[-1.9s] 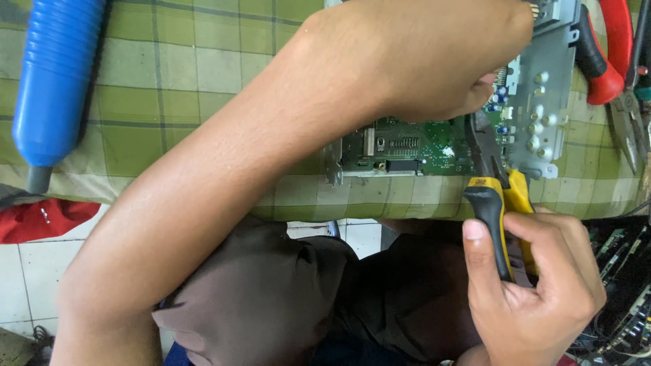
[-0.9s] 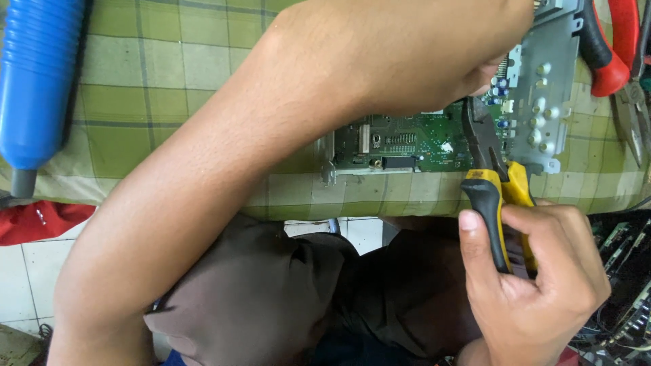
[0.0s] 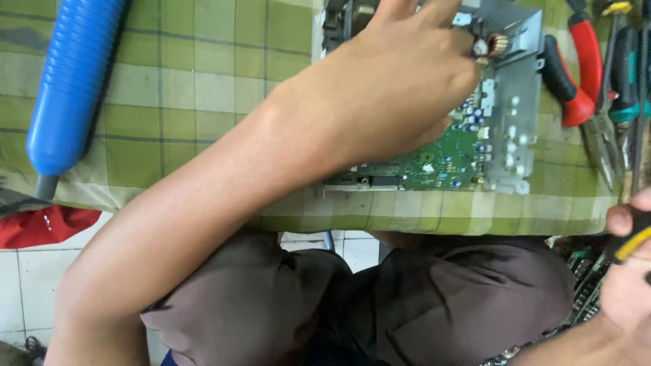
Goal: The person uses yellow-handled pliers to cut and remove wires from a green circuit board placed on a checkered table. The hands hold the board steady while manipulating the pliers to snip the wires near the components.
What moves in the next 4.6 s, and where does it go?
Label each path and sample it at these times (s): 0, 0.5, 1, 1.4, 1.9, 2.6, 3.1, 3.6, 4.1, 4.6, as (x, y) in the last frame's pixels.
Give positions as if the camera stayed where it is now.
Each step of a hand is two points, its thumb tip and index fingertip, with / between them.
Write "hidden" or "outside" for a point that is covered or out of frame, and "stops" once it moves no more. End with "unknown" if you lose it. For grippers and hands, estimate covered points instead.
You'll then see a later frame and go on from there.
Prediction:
yellow and black cutting pliers: (636, 239) (626, 95) (550, 133) (537, 141) (527, 145) (516, 147) (511, 147) (515, 151) (520, 156) hidden
left hand: (432, 90)/(426, 95) (428, 89)/(406, 109) (464, 124)/(424, 100) (429, 85)/(406, 113) (446, 86)/(403, 108) (410, 82)/(396, 106) (397, 76)/(405, 109) (385, 78)/(402, 107) (380, 76)/(401, 111) (376, 67)/(408, 101)
right hand: outside/(647, 209) (598, 133)/(622, 110) (534, 178)/(581, 153) (527, 180)/(568, 170) (516, 176)/(552, 168) (513, 188)/(542, 168) (505, 189)/(538, 170) (503, 190)/(551, 189) (514, 195)/(553, 178) unknown

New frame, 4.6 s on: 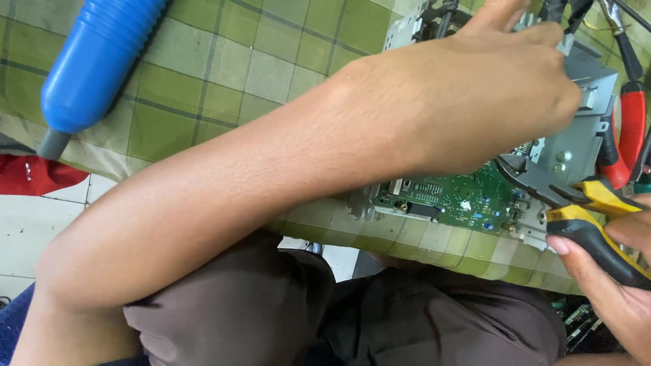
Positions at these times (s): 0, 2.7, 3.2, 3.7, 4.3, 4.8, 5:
yellow and black cutting pliers: hidden (580, 206) (592, 202) outside (638, 209) (636, 230) (628, 226)
left hand: (461, 85)/(488, 131) (462, 75)/(498, 138) (462, 83)/(478, 139) (472, 84)/(479, 132) (522, 129)/(483, 147) (543, 121)/(490, 137) (518, 139)/(489, 136)

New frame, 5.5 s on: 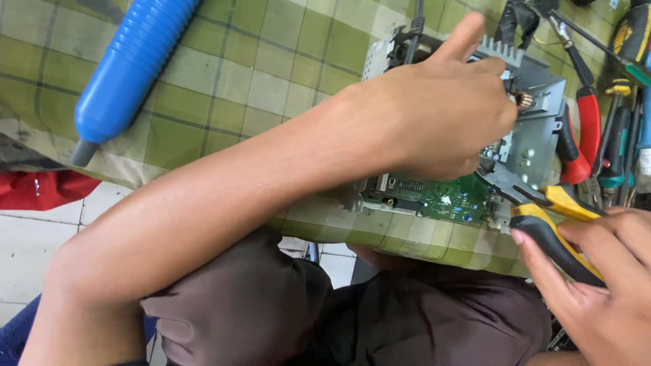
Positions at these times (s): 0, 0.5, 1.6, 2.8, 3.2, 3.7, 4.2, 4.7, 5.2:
yellow and black cutting pliers: (541, 207) (502, 228) (504, 228) (505, 228) (502, 226) (501, 226) (496, 232) (491, 239) (491, 235)
left hand: (467, 142)/(451, 135) (459, 135)/(465, 138) (469, 146)/(478, 130) (466, 140)/(477, 125) (467, 142)/(478, 125) (466, 124)/(472, 127) (445, 124)/(465, 153) (447, 133)/(469, 162) (448, 134)/(472, 154)
right hand: (524, 234)/(569, 239) (484, 241)/(507, 256) (479, 239)/(504, 254) (479, 239)/(504, 255) (476, 235)/(502, 254) (495, 250)/(513, 259) (510, 254)/(498, 279) (473, 263)/(491, 266) (470, 256)/(491, 263)

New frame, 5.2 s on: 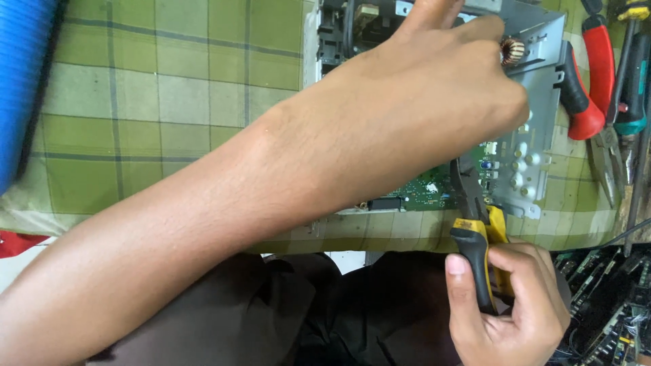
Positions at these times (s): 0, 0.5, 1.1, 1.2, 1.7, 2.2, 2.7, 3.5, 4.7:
left hand: (409, 114)/(438, 138) (416, 100)/(457, 134) (410, 105)/(455, 132) (412, 108)/(454, 130) (433, 104)/(461, 132) (392, 105)/(442, 137) (408, 110)/(453, 143) (427, 105)/(446, 160) (439, 98)/(452, 159)
right hand: (456, 254)/(482, 258) (459, 252)/(482, 259) (459, 253)/(479, 255) (459, 251)/(479, 255) (460, 250)/(483, 254) (462, 250)/(480, 253) (473, 244)/(487, 257) (470, 254)/(518, 219) (461, 238)/(490, 266)

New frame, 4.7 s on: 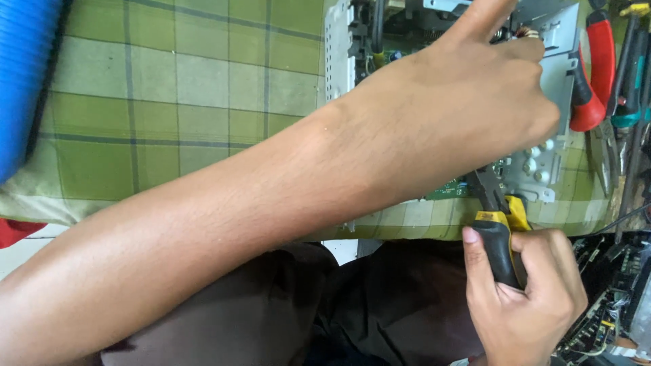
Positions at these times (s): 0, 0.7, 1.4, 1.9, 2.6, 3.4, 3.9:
left hand: (459, 85)/(472, 146) (442, 95)/(481, 141) (461, 94)/(465, 152) (471, 98)/(462, 149) (451, 102)/(458, 143) (453, 103)/(457, 143) (441, 102)/(463, 135)
right hand: (472, 224)/(499, 252) (470, 220)/(495, 246) (471, 224)/(521, 216) (483, 226)/(512, 237) (478, 231)/(513, 209) (468, 221)/(500, 246) (470, 222)/(498, 245)

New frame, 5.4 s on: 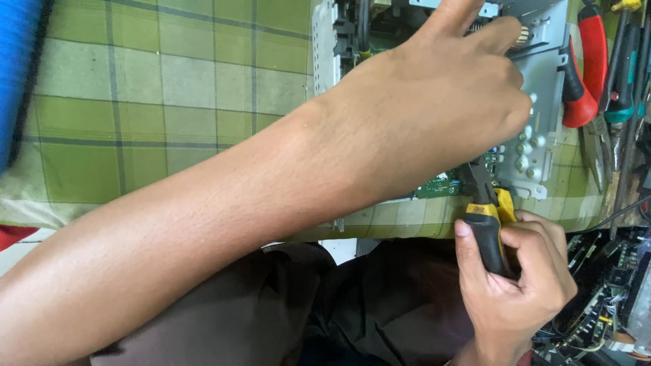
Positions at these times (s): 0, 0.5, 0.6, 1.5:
yellow and black cutting pliers: (489, 208) (490, 212) (490, 212) (609, 222)
left hand: (432, 99)/(449, 144) (463, 107)/(443, 150) (469, 103)/(452, 142) (451, 105)/(454, 140)
right hand: (462, 219)/(494, 244) (470, 227)/(507, 211) (473, 229)/(504, 210) (607, 249)/(582, 219)

